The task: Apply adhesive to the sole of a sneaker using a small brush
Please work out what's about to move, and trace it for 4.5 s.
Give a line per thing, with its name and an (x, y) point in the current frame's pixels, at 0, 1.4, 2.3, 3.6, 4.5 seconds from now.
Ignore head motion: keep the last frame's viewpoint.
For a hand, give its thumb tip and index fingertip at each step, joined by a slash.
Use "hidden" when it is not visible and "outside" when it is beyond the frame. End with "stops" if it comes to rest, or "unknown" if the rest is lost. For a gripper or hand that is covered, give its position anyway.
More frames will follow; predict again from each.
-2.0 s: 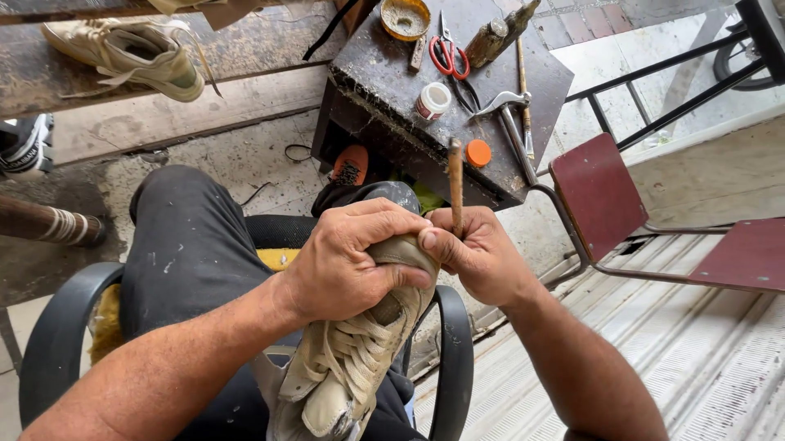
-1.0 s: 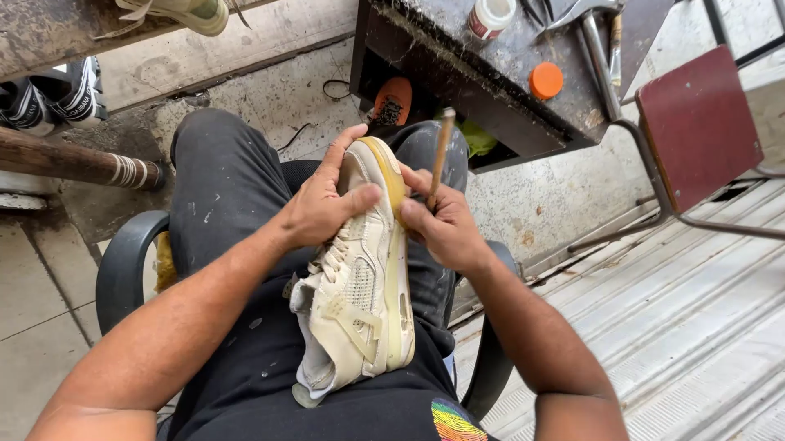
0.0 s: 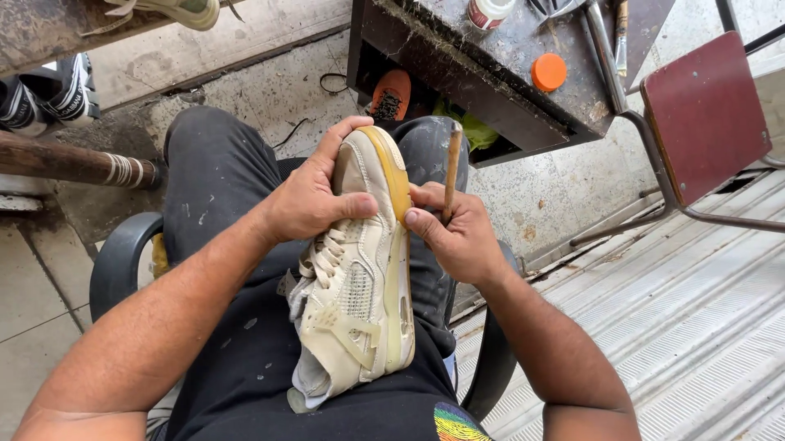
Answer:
cream sneaker with yellow sole: (358, 269) (382, 303) (403, 275) (378, 114) (380, 114)
small wooden-handled brush: (451, 186) (527, 152) (561, 150) (555, 174) outside
left hand: (389, 206)/(378, 119) (450, 215)/(447, 158) (475, 233)/(466, 155) (458, 184)/(466, 173) (452, 178)/(468, 165)
right hand: (407, 205)/(399, 186) (473, 170)/(426, 181) (475, 220)/(470, 156) (519, 175)/(503, 170) outside

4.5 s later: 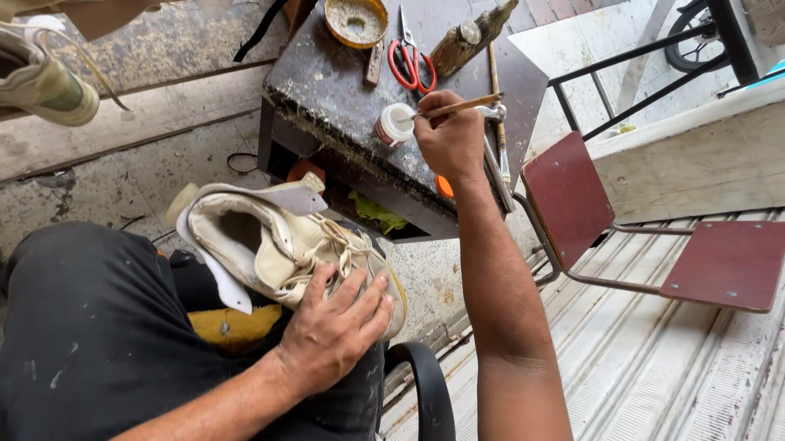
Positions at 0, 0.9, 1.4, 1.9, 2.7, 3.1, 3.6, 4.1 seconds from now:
small wooden-handled brush: (454, 108) (480, 148) (512, 316) (488, 314) (475, 323) (465, 317) (484, 321) (484, 303)
right hand: (421, 117)/(417, 113) (457, 137)/(459, 142) (448, 305)/(462, 298) (412, 295)/(427, 293) (406, 292)/(416, 296) (398, 293)/(408, 300) (416, 296)/(427, 299) (411, 293)/(422, 294)

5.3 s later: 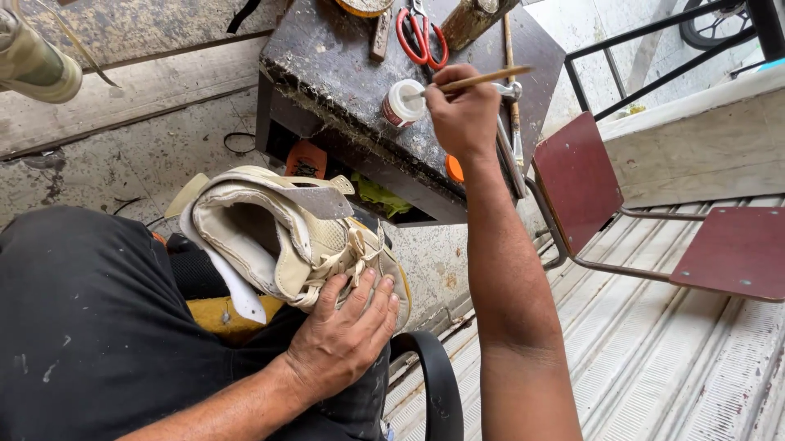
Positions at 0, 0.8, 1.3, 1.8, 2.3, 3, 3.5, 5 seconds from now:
cream sneaker with yellow sole: (298, 249) (289, 236) (283, 235) (284, 235) (285, 236) (285, 240) (288, 239) (282, 251)
small wooden-handled brush: (469, 82) (530, 245) (502, 334) (476, 341) (499, 318) (487, 328) (506, 337) (574, 251)
right hand: (429, 88)/(432, 85) (546, 223)/(529, 219) (431, 305)/(447, 305) (415, 297)/(416, 313) (426, 308)/(435, 321) (424, 295)/(435, 303) (435, 297)/(442, 311) (505, 241)/(525, 245)

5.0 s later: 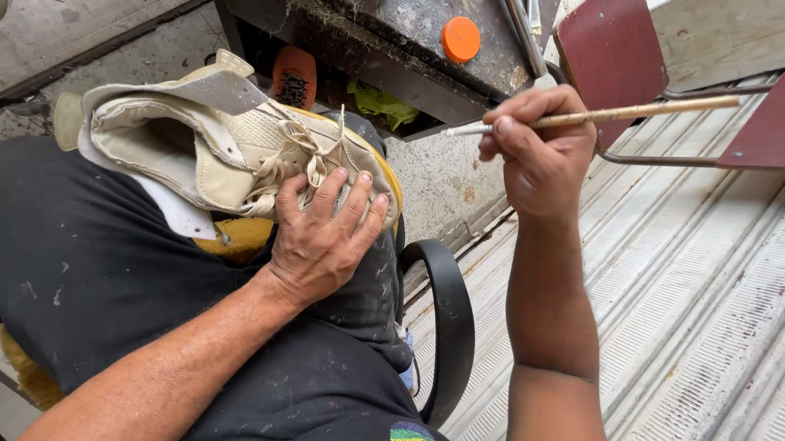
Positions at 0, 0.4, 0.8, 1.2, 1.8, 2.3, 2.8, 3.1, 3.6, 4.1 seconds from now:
small wooden-handled brush: (591, 116) outside outside outside (547, 215) (493, 232) (475, 231) (501, 217) (479, 227) (472, 203)
right hand: (505, 117)/(530, 119) outside outside outside (442, 205)/(462, 202) (404, 203)/(416, 209) (401, 198)/(405, 215) (413, 210)/(421, 224) (404, 192)/(411, 205) (393, 173)/(400, 186)

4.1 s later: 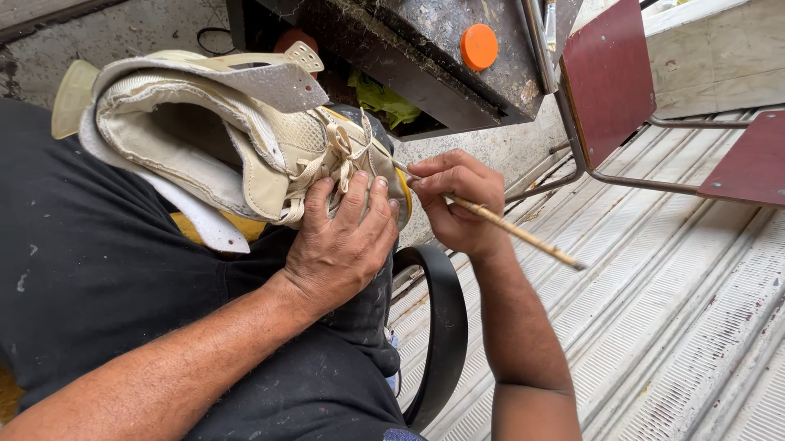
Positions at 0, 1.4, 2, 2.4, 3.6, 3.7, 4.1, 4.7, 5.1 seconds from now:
cream sneaker with yellow sole: (251, 149) (250, 145) (250, 148) (257, 154) (282, 273) (278, 271) (272, 278) (252, 289) (251, 287)
small wooden-handled brush: (488, 216) (511, 235) (494, 214) (491, 173) (417, 219) (409, 224) (395, 242) (379, 198) (360, 191)
left hand: (384, 223)/(392, 203) (389, 222)/(397, 203) (389, 221)/(396, 204) (391, 227)/(402, 205) (318, 296)/(356, 193) (320, 297)/(354, 195) (337, 253)/(334, 215) (359, 260)/(342, 231) (361, 256)/(340, 233)
right hand: (410, 178)/(416, 192) (425, 203)/(433, 214) (420, 194)/(428, 214) (444, 208)/(444, 191) (377, 268)/(389, 200) (367, 264)/(381, 201) (358, 280)/(371, 215) (364, 233)/(351, 235) (356, 232)/(357, 242)

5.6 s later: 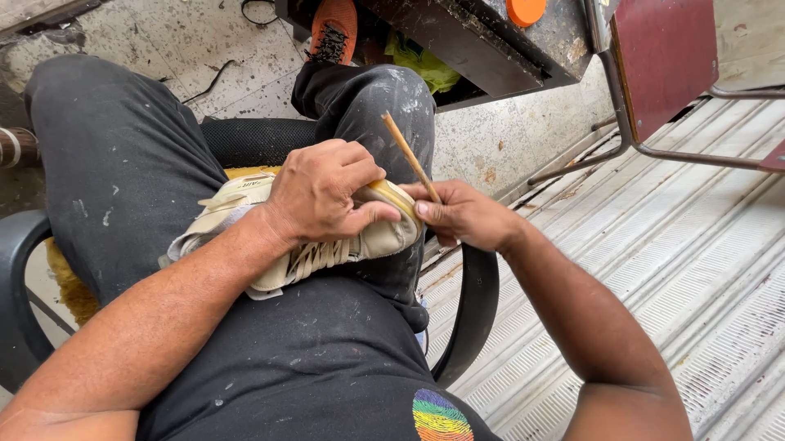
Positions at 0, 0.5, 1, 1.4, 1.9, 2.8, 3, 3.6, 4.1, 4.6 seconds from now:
cream sneaker with yellow sole: (297, 230) (288, 226) (295, 223) (296, 224) (275, 244) (280, 247) (274, 248) (276, 242) (370, 225) (341, 221)
small wooden-handled brush: (418, 168) (418, 168) (410, 195) (409, 193) (405, 236) (400, 235) (397, 246) (422, 251) (566, 186) (516, 139)
left hand: (403, 212)/(377, 179) (406, 227)/(376, 178) (339, 263)/(339, 165) (341, 271)/(335, 178) (370, 311)/(365, 239) (375, 311)/(367, 242) (377, 306)/(367, 240) (385, 285)/(364, 228) (417, 135)/(385, 86) (408, 119)/(412, 92)
right hand: (412, 210)/(389, 207) (405, 202)/(387, 183) (376, 260)/(390, 181) (380, 273)/(384, 189) (388, 268)/(373, 250) (401, 252)/(390, 250) (384, 264)/(389, 288) (396, 271)/(374, 270) (451, 174)/(480, 80) (413, 136)/(415, 86)

